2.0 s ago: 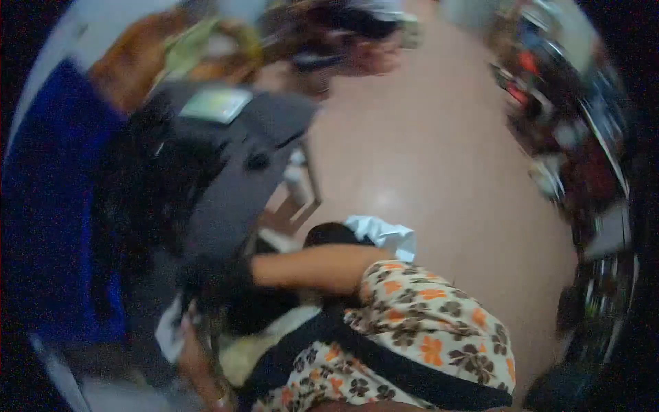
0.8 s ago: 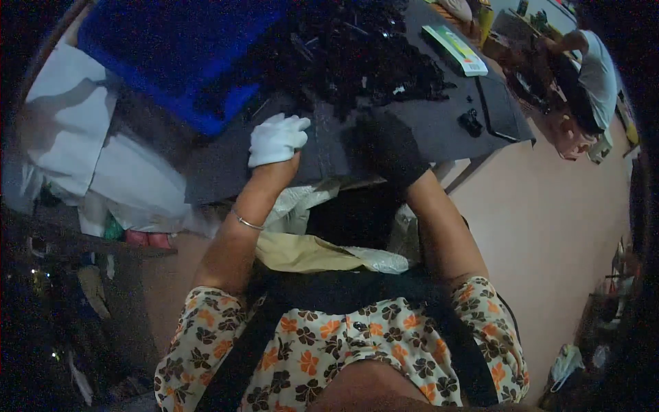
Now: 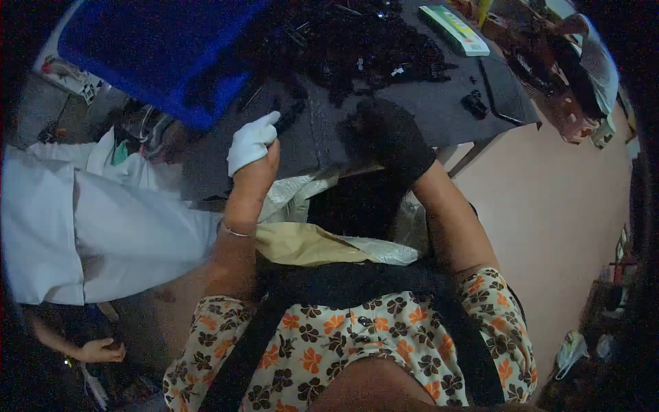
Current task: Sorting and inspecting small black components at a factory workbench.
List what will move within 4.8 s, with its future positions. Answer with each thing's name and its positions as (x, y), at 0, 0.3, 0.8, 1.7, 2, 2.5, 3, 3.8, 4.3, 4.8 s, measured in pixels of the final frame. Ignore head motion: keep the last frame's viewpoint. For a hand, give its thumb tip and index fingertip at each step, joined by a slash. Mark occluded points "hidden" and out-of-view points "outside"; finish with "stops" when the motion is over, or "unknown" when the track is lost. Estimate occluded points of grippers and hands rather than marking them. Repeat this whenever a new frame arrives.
black plastic clip: (291, 113) (298, 118) (312, 130) (312, 156) (318, 159) (317, 161) hidden hidden hidden hidden
black plastic clip: (248, 97) (248, 97) (248, 97) (248, 97) (248, 97) (248, 97) (267, 109) (306, 135) (306, 141) (308, 146)
left hand: (278, 136)/(277, 132) (291, 135)/(290, 132) (300, 142)/(304, 132) (310, 156)/(309, 143) (313, 164)/(314, 148) (310, 168)/(310, 140) (303, 147)/(284, 119) (303, 143)/(303, 122) (310, 151)/(310, 128) (307, 148)/(308, 136)
right hand: (350, 130)/(360, 119) (351, 130)/(350, 109) (341, 160)/(331, 143) (340, 178)/(327, 158) (327, 172)/(330, 147) (331, 176)/(343, 155) (353, 120)/(361, 112) (334, 140)/(339, 124) (338, 165)/(332, 151) (328, 167)/(325, 153)

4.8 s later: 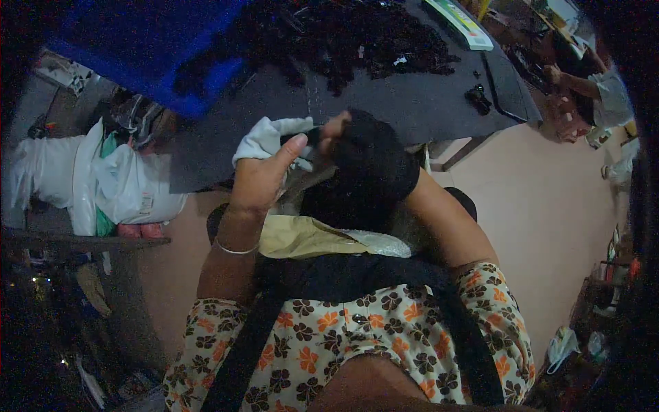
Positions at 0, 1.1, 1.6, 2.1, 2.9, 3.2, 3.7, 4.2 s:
black plastic clip: hidden hidden (313, 112) (315, 132) hidden hidden hidden hidden
left hand: (304, 139)/(305, 127) (293, 94)/(288, 89) (294, 112)/(307, 103) (312, 129)/(322, 117) (250, 101)/(240, 86) (253, 92)/(250, 87) (307, 128)/(311, 107) (320, 134)/(320, 117)
right hand: (326, 161)/(323, 145) (370, 86)/(373, 71) (360, 103)/(346, 100) (344, 150)/(338, 139) (366, 97)/(375, 80) (376, 86)/(379, 68) (342, 133)/(334, 116) (346, 146)/(335, 129)

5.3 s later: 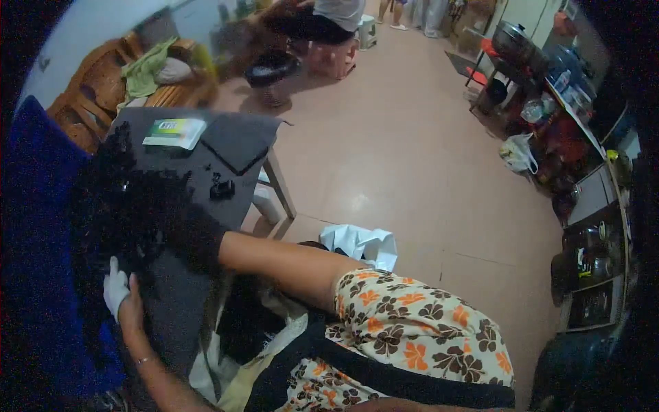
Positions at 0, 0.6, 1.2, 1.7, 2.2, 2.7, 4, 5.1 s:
black plastic clip: hidden hidden (161, 309) (162, 311) (177, 316) hidden hidden hidden
black plastic clip: hidden hidden (132, 296) (132, 296) (132, 296) hidden (157, 310) (168, 317)
left hand: (126, 281)/(111, 260) (118, 302)/(111, 294) (166, 310)/(153, 296) (167, 316)/(155, 304) (175, 326)/(168, 317) (156, 298)/(141, 288) (147, 316)/(150, 302) (172, 327)/(162, 315)
right hand: (156, 227)/(147, 217) (165, 261)/(154, 250) (175, 299)/(164, 294) (186, 296)/(167, 294) (183, 317)/(173, 302) (169, 250)/(160, 240) (181, 304)/(164, 290) (174, 319)/(168, 298)

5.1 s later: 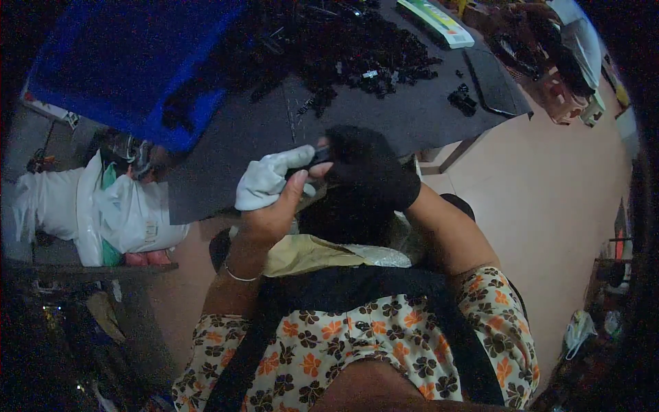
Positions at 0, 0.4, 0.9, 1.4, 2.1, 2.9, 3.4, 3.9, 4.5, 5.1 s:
black plastic clip: hidden hidden (282, 103) hidden hidden (316, 124) (307, 137) (312, 147) (311, 175) hidden
left hand: (304, 173)/(305, 153) (275, 119)/(264, 87) (271, 110)/(272, 106) (216, 45)/(215, 29) (292, 60)/(290, 49) (303, 118)/(318, 104) (307, 147)/(311, 120) (304, 152)/(306, 136) (299, 184)/(302, 170) (302, 133)/(316, 111)
right hand: (315, 168)/(323, 144) (340, 127)/(343, 103) (323, 100)/(315, 79) (325, 109)/(327, 91) (339, 104)/(338, 102) (346, 140)/(340, 127) (344, 152)/(336, 139) (337, 167)/(328, 150) (318, 183)/(321, 160) (330, 136)/(326, 120)

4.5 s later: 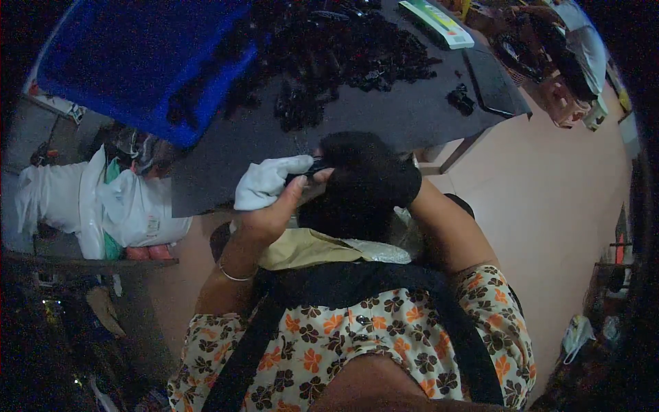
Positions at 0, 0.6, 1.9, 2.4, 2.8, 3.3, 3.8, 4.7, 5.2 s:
black plastic clip: hidden hidden (281, 121) (292, 144) (292, 149) (290, 154) (302, 139) hidden hidden
left hand: (300, 178)/(304, 164) (304, 129)/(319, 107) (260, 129)/(268, 113) (290, 153)/(289, 130) (285, 157)/(285, 134) (287, 165)/(284, 144) (301, 168)/(305, 153) (302, 163)/(294, 143) (268, 130)/(268, 120)
right hand: (319, 177)/(322, 155) (331, 133)/(328, 116) (320, 147)/(314, 135) (321, 159)/(312, 141) (327, 170)/(315, 156) (324, 169)/(314, 154) (311, 157)/(317, 157) (324, 152)/(324, 131) (318, 134)/(317, 120)

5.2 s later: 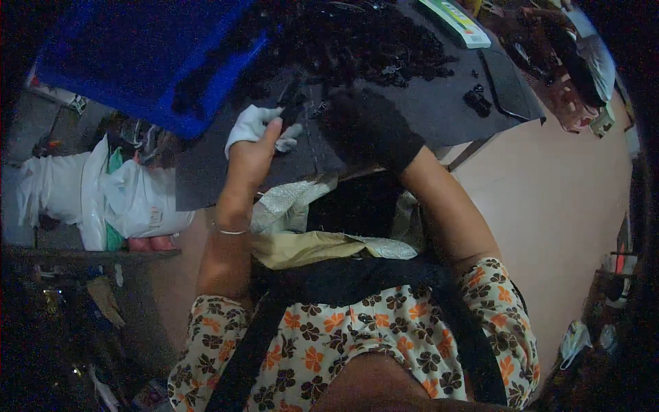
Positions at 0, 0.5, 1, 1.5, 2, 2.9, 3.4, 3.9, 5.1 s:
black plastic clip: (291, 113) (304, 126) (305, 126) (304, 154) (310, 180) hidden hidden hidden hidden
black plastic clip: (289, 89) (289, 89) (289, 89) (289, 89) (289, 89) (291, 113) (302, 141) (303, 150) hidden
left hand: (279, 121)/(279, 112) (282, 133)/(290, 118) (286, 134)/(299, 124) (301, 151)/(307, 145) (309, 188)/(317, 170) (281, 118)/(283, 104) (304, 149)/(306, 129) (302, 153)/(301, 137) (272, 117)/(284, 102)
right hand: (330, 127)/(330, 112) (331, 162)/(322, 129) (336, 169)/(321, 146) (333, 167)/(322, 149) (320, 185)/(332, 162) (327, 128)/(328, 117) (336, 164)/(322, 143) (328, 160)/(321, 137) (332, 138)/(330, 115)

